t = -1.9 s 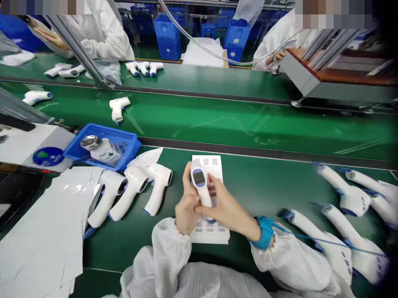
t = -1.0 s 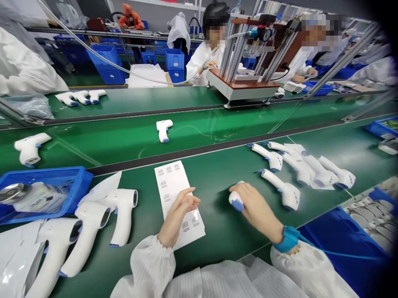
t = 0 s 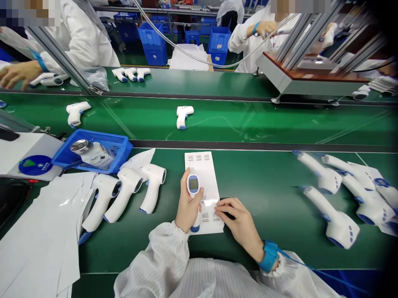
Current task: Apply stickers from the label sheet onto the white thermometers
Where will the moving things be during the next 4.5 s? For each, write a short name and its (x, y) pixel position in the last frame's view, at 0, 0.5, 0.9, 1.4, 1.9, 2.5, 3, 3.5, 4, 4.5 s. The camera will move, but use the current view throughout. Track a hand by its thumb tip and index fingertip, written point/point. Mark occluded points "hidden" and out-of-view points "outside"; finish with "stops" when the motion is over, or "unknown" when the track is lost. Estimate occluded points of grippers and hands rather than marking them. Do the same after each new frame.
white infrared thermometer: (194, 194) (193, 195) (181, 207) (70, 242) (48, 248) (37, 252) (37, 235) (51, 211) (55, 210) (67, 205)
white wiping cloth: (140, 160) (140, 160) (140, 160) (135, 165) (110, 156) (112, 154) (109, 159) (93, 205) (96, 210) (103, 218)
left hand: (204, 186)/(190, 168) (203, 186)/(189, 169) (200, 203)/(184, 175) (95, 216)/(69, 206) (78, 222)/(50, 214) (68, 221)/(49, 211) (69, 211)/(42, 200) (87, 193)/(55, 175) (88, 195)/(57, 176) (99, 197)/(72, 175)
right hand: (218, 210)/(214, 210) (223, 233)/(221, 243) (204, 207)/(210, 210) (138, 158)/(141, 156) (75, 145)/(79, 150) (85, 148)/(86, 153) (81, 145)/(81, 152) (63, 195)/(51, 202) (66, 199)/(41, 206) (68, 204)/(49, 213)

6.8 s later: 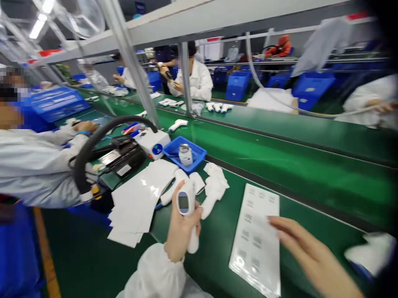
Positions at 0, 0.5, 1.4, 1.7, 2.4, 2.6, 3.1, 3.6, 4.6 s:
white infrared thermometer: (187, 210) (259, 227) (264, 217) (265, 215) (265, 216) (264, 217) (264, 215) (264, 214) (267, 202)
left hand: (202, 204)/(181, 182) (264, 229)/(247, 201) (269, 225)/(255, 197) (268, 227)/(255, 198) (262, 223)/(255, 198) (258, 222)/(253, 198) (259, 223)/(253, 199) (259, 224)/(254, 199) (260, 205)/(262, 196)
right hand: (278, 236)/(271, 225) (269, 230)/(268, 236) (263, 213)/(262, 214) (264, 211)/(263, 213) (263, 212)/(262, 214) (261, 213)/(261, 213) (264, 209)/(265, 212) (263, 208)/(267, 210) (265, 215)/(272, 210)

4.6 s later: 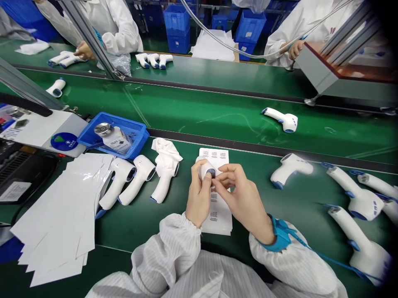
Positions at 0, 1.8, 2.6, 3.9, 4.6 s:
white infrared thermometer: (207, 174) (90, 61) stops
white infrared thermometer: (282, 119) (248, 110) (208, 183) stops
right hand: (213, 181)/(218, 173) (247, 114)/(251, 110) (225, 152)/(223, 151) (222, 156)/(220, 158) (222, 155)/(220, 157)

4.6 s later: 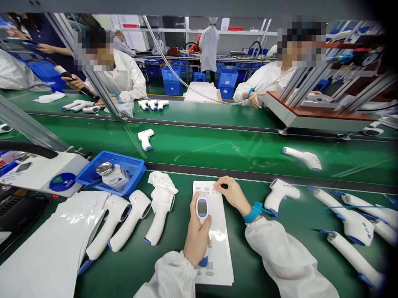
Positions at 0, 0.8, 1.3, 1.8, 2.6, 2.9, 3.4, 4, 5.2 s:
white infrared thermometer: (202, 220) (200, 217) (202, 216) (202, 215) (200, 214) (208, 156) (146, 138) stops
white infrared thermometer: (305, 157) (305, 157) (305, 157) (305, 157) (305, 157) (305, 157) (249, 150) (203, 232) (197, 225)
left hand: (210, 209)/(196, 194) (212, 213)/(197, 192) (209, 218)/(199, 193) (205, 211)/(199, 193) (198, 208)/(189, 192) (209, 200)/(200, 187) (203, 206)/(206, 203) (209, 211)/(193, 196) (210, 211)/(198, 191)
right hand: (216, 185)/(215, 187) (207, 204)/(207, 207) (208, 201)/(207, 203) (209, 201)/(207, 203) (207, 204)/(208, 198) (203, 174)/(205, 161) (246, 153)/(248, 149) (214, 189)/(210, 187) (206, 212)/(206, 215)

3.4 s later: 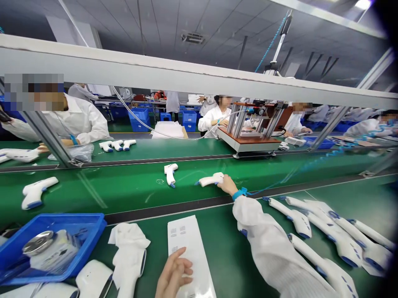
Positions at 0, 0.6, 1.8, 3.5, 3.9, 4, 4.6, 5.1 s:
white infrared thermometer: (212, 180) (174, 279) (169, 276) hidden (171, 269) (171, 270) (165, 252) (164, 257)
left hand: (180, 253)/(184, 248) (186, 257)/(169, 244) (188, 256)/(173, 236) unknown
right hand: (213, 182)/(214, 178) (190, 227)/(187, 226) (184, 259)/(184, 264) (183, 247)/(182, 251) (183, 247)/(182, 251) (183, 248)/(182, 252) (183, 246)/(185, 249) (182, 251)/(188, 246)

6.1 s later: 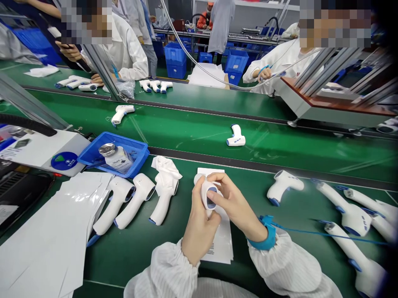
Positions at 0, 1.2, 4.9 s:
white infrared thermometer: (209, 199) (210, 197) (187, 125)
left hand: (214, 210)/(202, 176) (211, 198)/(204, 178) unknown
right hand: (208, 192)/(208, 182) (214, 179)/(218, 171) (220, 223)/(217, 224)

